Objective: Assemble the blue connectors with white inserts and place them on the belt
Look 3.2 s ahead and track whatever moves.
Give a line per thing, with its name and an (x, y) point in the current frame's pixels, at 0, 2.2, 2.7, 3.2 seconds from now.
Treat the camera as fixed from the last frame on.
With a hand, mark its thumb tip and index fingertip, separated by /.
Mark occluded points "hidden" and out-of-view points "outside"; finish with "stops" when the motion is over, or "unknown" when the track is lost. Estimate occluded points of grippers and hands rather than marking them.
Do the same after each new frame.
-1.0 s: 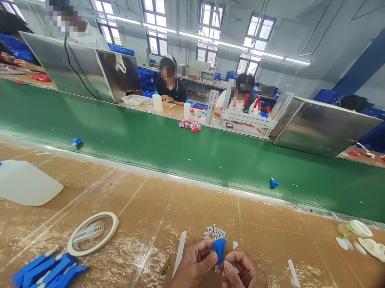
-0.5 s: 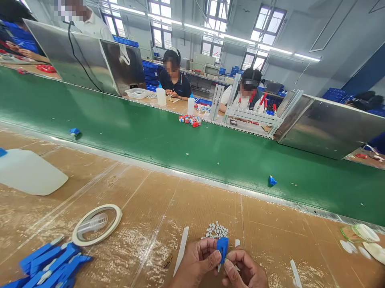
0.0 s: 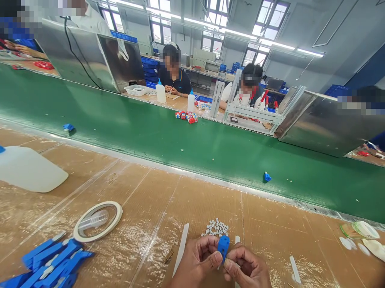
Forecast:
blue connector with white tip: (223, 247) (183, 157) stops
blue connector with white tip: (266, 177) (262, 230) (242, 283) (217, 264)
left hand: (224, 256)/(226, 256) (257, 233)/(255, 225) (245, 263)/(232, 261) (222, 249)/(220, 247)

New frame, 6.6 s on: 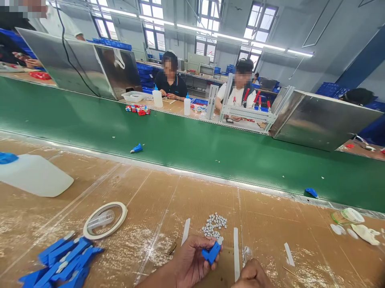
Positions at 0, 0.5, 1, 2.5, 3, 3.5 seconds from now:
blue connector with white tip: (212, 252) (198, 231) (195, 231) (212, 242) (214, 243) (216, 247)
left hand: (214, 243)/(217, 246) (205, 222)/(207, 224) (205, 222)/(206, 224) (218, 240)/(220, 243) (218, 242)/(221, 243) (218, 246)/(221, 248)

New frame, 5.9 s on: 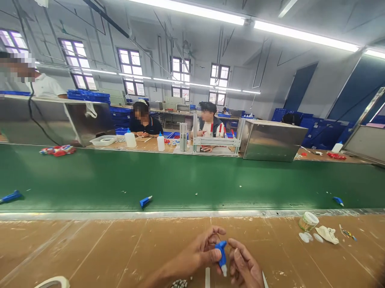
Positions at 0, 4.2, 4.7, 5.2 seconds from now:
blue connector with white tip: (222, 256) outside outside (145, 274)
left hand: (222, 251)/(226, 235) outside outside (167, 270)/(167, 273)

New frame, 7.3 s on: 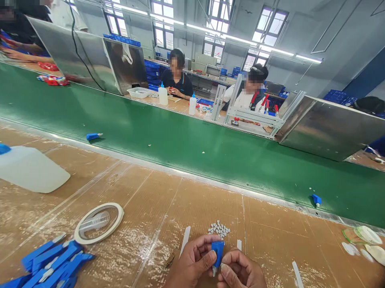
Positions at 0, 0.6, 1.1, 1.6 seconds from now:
left hand: (217, 253)/(221, 241) (217, 256)/(219, 241) (217, 262)/(222, 246) (218, 261)/(221, 245)

